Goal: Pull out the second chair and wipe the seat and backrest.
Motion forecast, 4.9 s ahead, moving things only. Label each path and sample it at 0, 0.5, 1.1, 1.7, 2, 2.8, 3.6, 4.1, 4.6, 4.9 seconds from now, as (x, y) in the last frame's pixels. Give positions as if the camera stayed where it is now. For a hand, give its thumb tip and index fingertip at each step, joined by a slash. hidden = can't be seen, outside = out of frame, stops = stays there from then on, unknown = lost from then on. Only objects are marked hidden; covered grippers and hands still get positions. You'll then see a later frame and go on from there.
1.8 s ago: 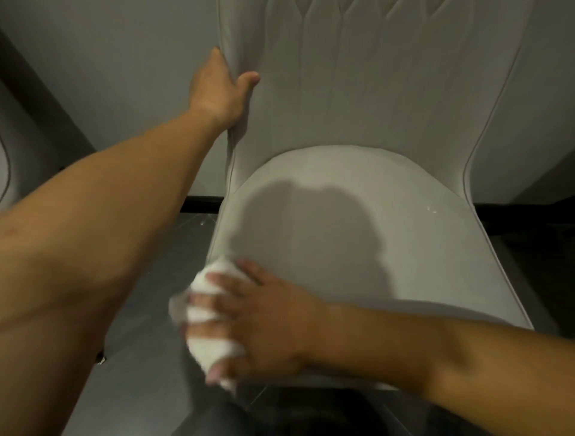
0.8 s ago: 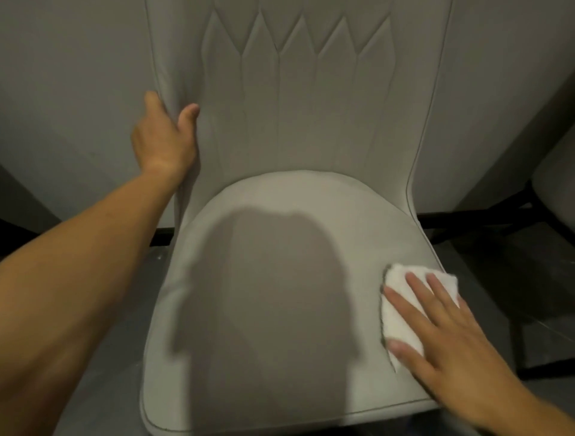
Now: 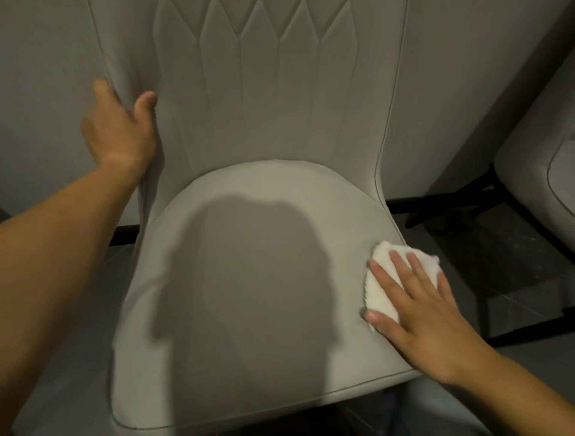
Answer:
white cleaning cloth: (400, 280) (342, 204) outside outside outside outside (176, 37) (332, 57) (251, 99) (200, 130)
left hand: (145, 90)/(114, 101) (145, 87)/(118, 105) (138, 111)/(125, 114) (146, 90)/(126, 115) stops
right hand: (374, 312)/(376, 257) (325, 219)/(320, 196) (90, 56)/(58, 7) outside outside (241, 15)/outside (152, 74)/(145, 19) (307, 95)/(321, 45) (219, 121)/(232, 87) (203, 166)/(180, 129)

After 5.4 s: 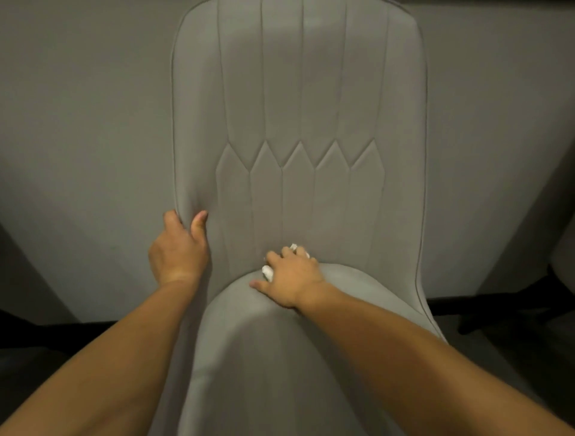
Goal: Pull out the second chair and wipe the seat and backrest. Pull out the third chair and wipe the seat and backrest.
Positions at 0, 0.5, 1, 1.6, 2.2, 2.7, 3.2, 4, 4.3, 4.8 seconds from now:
white cleaning cloth: (284, 263) (286, 270) (282, 271) (357, 314) hidden hidden hidden hidden outside outside
left hand: (199, 212)/(181, 229) (199, 213)/(180, 229) (201, 212)/(179, 229) (239, 328)/(241, 296) unknown
right hand: (253, 281)/(271, 266) (295, 298)/(268, 273) (272, 287)/(266, 272) (366, 325)/(354, 318) unknown

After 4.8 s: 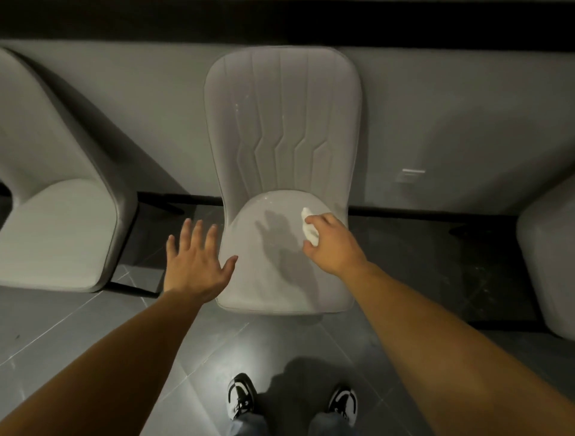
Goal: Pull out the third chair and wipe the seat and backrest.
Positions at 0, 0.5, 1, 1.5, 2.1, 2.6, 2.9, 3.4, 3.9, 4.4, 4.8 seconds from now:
white cleaning cloth: (311, 227) (288, 221) (279, 211) (273, 203) (255, 210) (291, 200) (301, 201) (261, 241) (243, 223) (231, 247) (243, 233)
left hand: (235, 253)/(211, 223) (238, 231)/(213, 215) (236, 213)/(223, 217) (234, 213)/(226, 220) (232, 215)/(228, 221) (232, 215)/(228, 222) (232, 215)/(228, 223) (236, 214)/(230, 211) (239, 166)/(215, 150) (235, 161)/(216, 156) (233, 160)/(217, 155)
right hand: (307, 239)/(308, 216) (280, 232)/(279, 217) (265, 219)/(270, 200) (260, 209)/(265, 194) (249, 220)/(243, 210) (279, 207)/(280, 192) (285, 206)/(293, 192) (246, 253)/(251, 231) (229, 236)/(231, 214) (224, 266)/(218, 246) (225, 249)/(230, 226)

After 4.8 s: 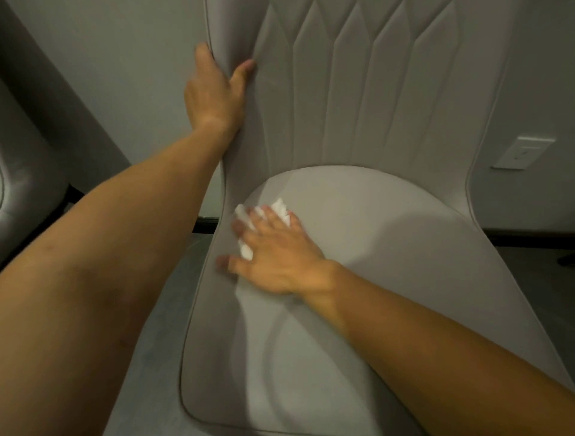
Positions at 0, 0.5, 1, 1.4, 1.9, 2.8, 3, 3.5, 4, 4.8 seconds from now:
white cleaning cloth: (261, 227) (409, 208) (428, 214) (387, 245) (273, 303) (453, 313) (461, 268) (238, 358) (440, 262) (366, 196)
left hand: (249, 59)/(215, 63) (246, 62)/(206, 60) (255, 169)/(217, 154) (251, 212)/(215, 231) (250, 212)/(219, 241) (246, 215)/(220, 239) (242, 213)/(214, 238) (242, 211)/(218, 238) (244, 196)/(198, 180) (249, 65)/(211, 84)
right hand: (219, 258)/(232, 216) (375, 225)/(380, 197) (385, 222)/(398, 200) (348, 267)/(351, 232) (228, 354)/(238, 288) (426, 348)/(412, 288) (418, 285)/(420, 249) (206, 427)/(210, 345) (403, 281)/(405, 244) (348, 201)/(344, 182)

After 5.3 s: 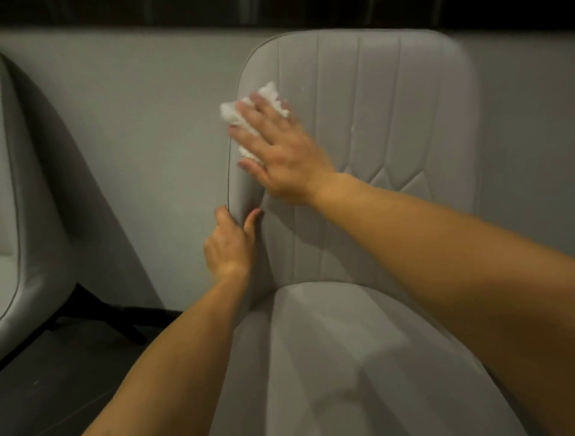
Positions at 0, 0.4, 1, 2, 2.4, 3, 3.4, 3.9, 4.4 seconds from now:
white cleaning cloth: (254, 119) (241, 117) (303, 58) (251, 125) (396, 134) (290, 168) (372, 162) (352, 201) (316, 228)
left hand: (256, 209)/(230, 219) (254, 211)/(229, 220) (252, 209)/(230, 221) (250, 208)/(230, 221) (248, 208)/(228, 219) (244, 207)/(230, 220) stops
right hand: (246, 155)/(241, 125) (245, 153)/(226, 122) (280, 90)/(283, 49) (237, 163)/(229, 128) (368, 167)/(378, 127) (267, 193)/(272, 160) (354, 198)/(356, 161) (326, 225)/(336, 193) (316, 260)/(302, 234)

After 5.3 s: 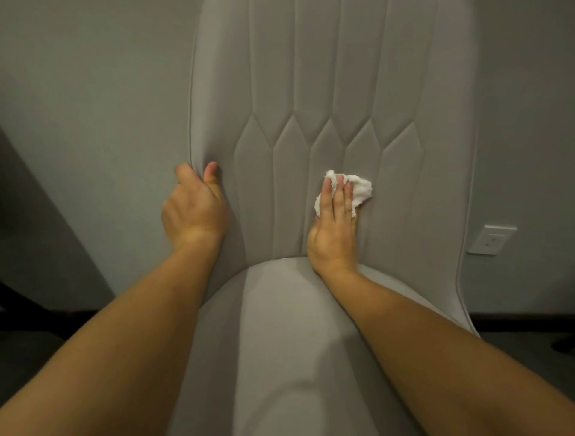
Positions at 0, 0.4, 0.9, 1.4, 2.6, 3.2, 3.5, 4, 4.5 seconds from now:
white cleaning cloth: (341, 194) (291, 224) (256, 243) (312, 252) (370, 248) (394, 266) (377, 284) (389, 283) (414, 305)
left hand: (207, 164)/(194, 183) (209, 163)/(196, 183) (209, 164)/(196, 183) (208, 164)/(192, 182) (207, 164)/(189, 181) (208, 163)/(189, 181) (210, 164)/(189, 181) (222, 212)/(184, 180) (339, 307)/(325, 244)
right hand: (326, 219)/(335, 179) (247, 233)/(296, 201) (233, 261)/(250, 231) (326, 278)/(293, 246) (357, 280)/(359, 266) (371, 290)/(383, 283) (359, 287)/(367, 270) (368, 288)/(371, 290) (408, 304)/(408, 299)

